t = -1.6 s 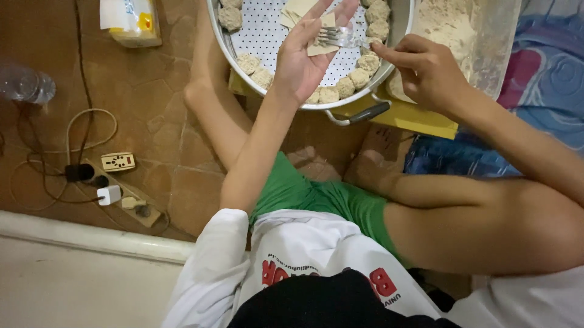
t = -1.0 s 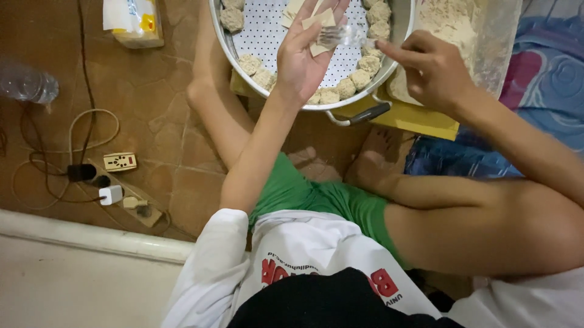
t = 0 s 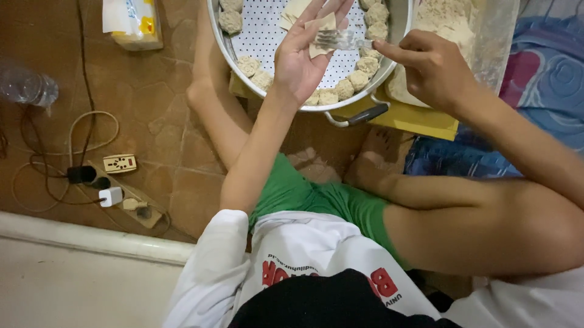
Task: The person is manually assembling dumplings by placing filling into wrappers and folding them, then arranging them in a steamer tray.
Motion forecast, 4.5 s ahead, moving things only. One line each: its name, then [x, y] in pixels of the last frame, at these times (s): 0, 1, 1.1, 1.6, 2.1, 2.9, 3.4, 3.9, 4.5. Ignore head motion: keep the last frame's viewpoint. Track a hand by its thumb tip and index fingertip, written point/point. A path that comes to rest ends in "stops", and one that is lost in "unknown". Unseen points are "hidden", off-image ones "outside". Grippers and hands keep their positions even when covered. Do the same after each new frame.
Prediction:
metal fork: [356, 42] hidden hidden [458, 54] [446, 52] [462, 48] [457, 45] [470, 22] [352, 41]
left hand: [321, 22]/outside [321, 23]/[321, 2] [321, 26]/[321, 1] [323, 29]/[325, 5] [329, 34]/[331, 10] [330, 36]/[332, 6] [332, 36]/[334, 9] [320, 22]/[335, 7] [317, 18]/[340, 2]
right hand: [411, 53]/[376, 45] [516, 14]/[514, 28] [513, 22]/[512, 30] [489, 47]/[491, 59] [467, 47]/[471, 49] [490, 43]/[495, 56] [472, 42]/[477, 48] [482, 26]/[488, 28] [391, 71]/[367, 49]

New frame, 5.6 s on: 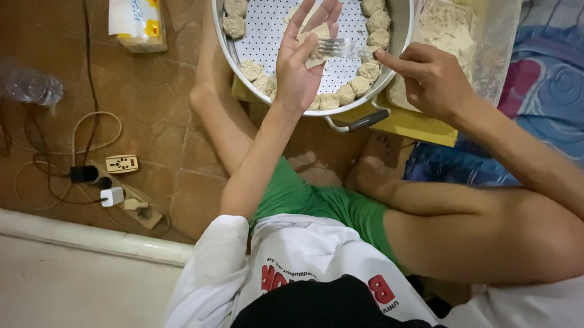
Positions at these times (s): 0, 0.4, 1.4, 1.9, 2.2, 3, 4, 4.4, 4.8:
metal fork: [358, 50] [364, 48] [359, 42] [361, 46] [398, 52] [460, 62] [470, 30] [357, 54] [354, 57]
square dumpling wrapper with filling: [316, 46] [320, 43] [322, 38] [326, 41] [321, 45] [323, 55] stops
left hand: [319, 36]/outside [319, 35]/[323, 5] [316, 32]/[313, 2] [320, 33]/[317, 2] [315, 35]/[324, 13] [329, 48]/[327, 21] [317, 38]/[333, 21] [316, 36]/[335, 20] [322, 44]/[330, 18]
right hand: [409, 66]/[377, 58] [417, 49]/[381, 52] [407, 59]/[376, 51] [413, 58]/[381, 52] unknown

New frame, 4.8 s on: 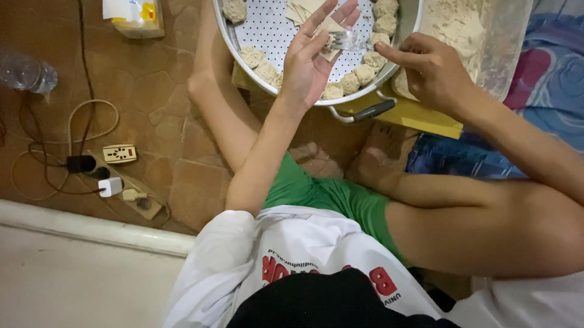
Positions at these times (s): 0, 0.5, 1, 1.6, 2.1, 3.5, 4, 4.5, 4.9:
metal fork: [360, 43] [367, 38] [371, 38] [377, 34] [379, 30] [379, 40] [412, 38] [445, 37] [472, 36]
left hand: [327, 29]/[336, 0] [327, 29]/outside [330, 29]/outside [334, 29]/outside [335, 30]/outside [339, 27]/outside [339, 31]/[338, 2] [339, 32]/[342, 5] [342, 34]/[344, 7]
right hand: [411, 58]/[378, 48] [418, 46]/[387, 44] [419, 48]/[391, 43] [429, 44]/[397, 41] [437, 37]/[402, 34] [433, 42]/[399, 40] unknown

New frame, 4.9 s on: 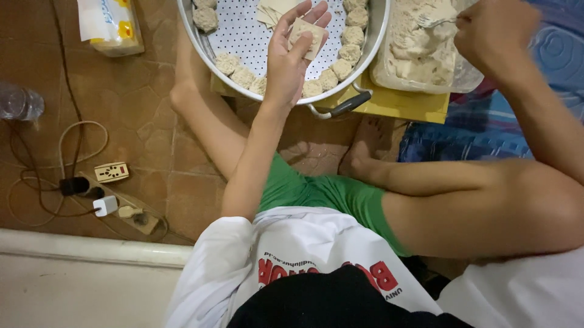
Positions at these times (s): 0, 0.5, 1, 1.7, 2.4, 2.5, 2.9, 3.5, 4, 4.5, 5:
metal fork: [442, 20] [438, 20] outside [336, 41] [351, 33] [347, 36] [346, 36] [348, 31] [343, 35] [395, 25] [443, 16]
left hand: [310, 32]/[309, 5] [314, 33]/[312, 6] [299, 21]/[313, 6] [301, 27]/[306, 2] [302, 28]/[304, 1] [303, 28]/[305, 2] [300, 27]/outside [305, 29]/[308, 18] [298, 25]/[297, 15] [306, 28]/[306, 15] [311, 31]/[311, 16]
right hand: [477, 30]/[477, 37] [457, 22]/[456, 17] outside/[461, 2] [388, 46]/[354, 44] [401, 39]/[371, 36] [399, 40]/[367, 36] [401, 34]/[368, 34] [404, 24]/[369, 31] [397, 32]/[363, 35] [507, 2]/[501, 4] [477, 15]/[478, 31]

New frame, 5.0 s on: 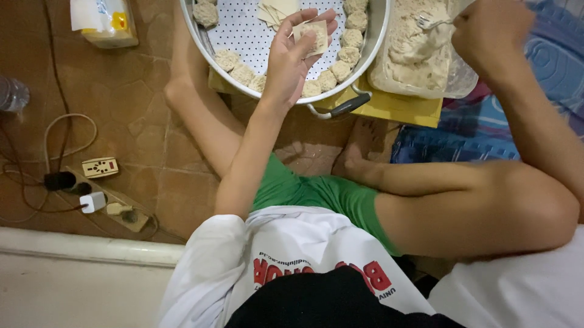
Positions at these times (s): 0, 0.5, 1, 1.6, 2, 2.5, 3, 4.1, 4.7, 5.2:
metal fork: [440, 23] [445, 9] [369, 14] [345, 36] [356, 29] [347, 37] [351, 34] [338, 47] [447, 12] [441, 41]
left hand: [315, 31]/[315, 16] [319, 34]/[319, 16] [298, 21]/[315, 14] [308, 31]/[314, 9] [305, 31]/[308, 7] [307, 30]/[312, 8] [304, 27]/[308, 7] [306, 27]/[313, 9] [315, 34]/[317, 10] [321, 33]/[324, 14]
right hand: [472, 24]/[473, 39] [456, 16]/[455, 16] [406, 28]/[391, 20] [394, 40]/[364, 39] [410, 32]/[376, 33] [388, 39]/[358, 39] [400, 37]/[364, 36] [387, 47]/[353, 46] [484, 27]/[470, 21] [469, 38]/[471, 43]

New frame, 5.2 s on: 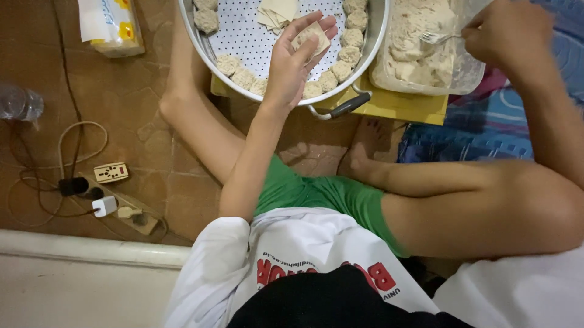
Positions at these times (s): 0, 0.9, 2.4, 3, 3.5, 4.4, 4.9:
metal fork: [443, 37] outside [354, 35] [354, 37] [354, 29] [333, 42] [344, 28]
square dumpling wrapper with filling: [311, 40] [312, 44] [307, 36] [305, 33] [304, 38] [293, 34] [296, 36]
left hand: [318, 36]/[320, 16] [302, 28]/[319, 19] [301, 30]/[307, 8] [298, 27]/[301, 2] [298, 26]/[305, 18] [284, 23]/[294, 12] [290, 26]/[286, 4]
right hand: [473, 34]/[474, 38] [456, 8]/[453, 0] [401, 46]/[369, 41] [398, 46]/[371, 43] [409, 31]/[370, 32] [386, 50]/[348, 44] [400, 34]/[360, 32]

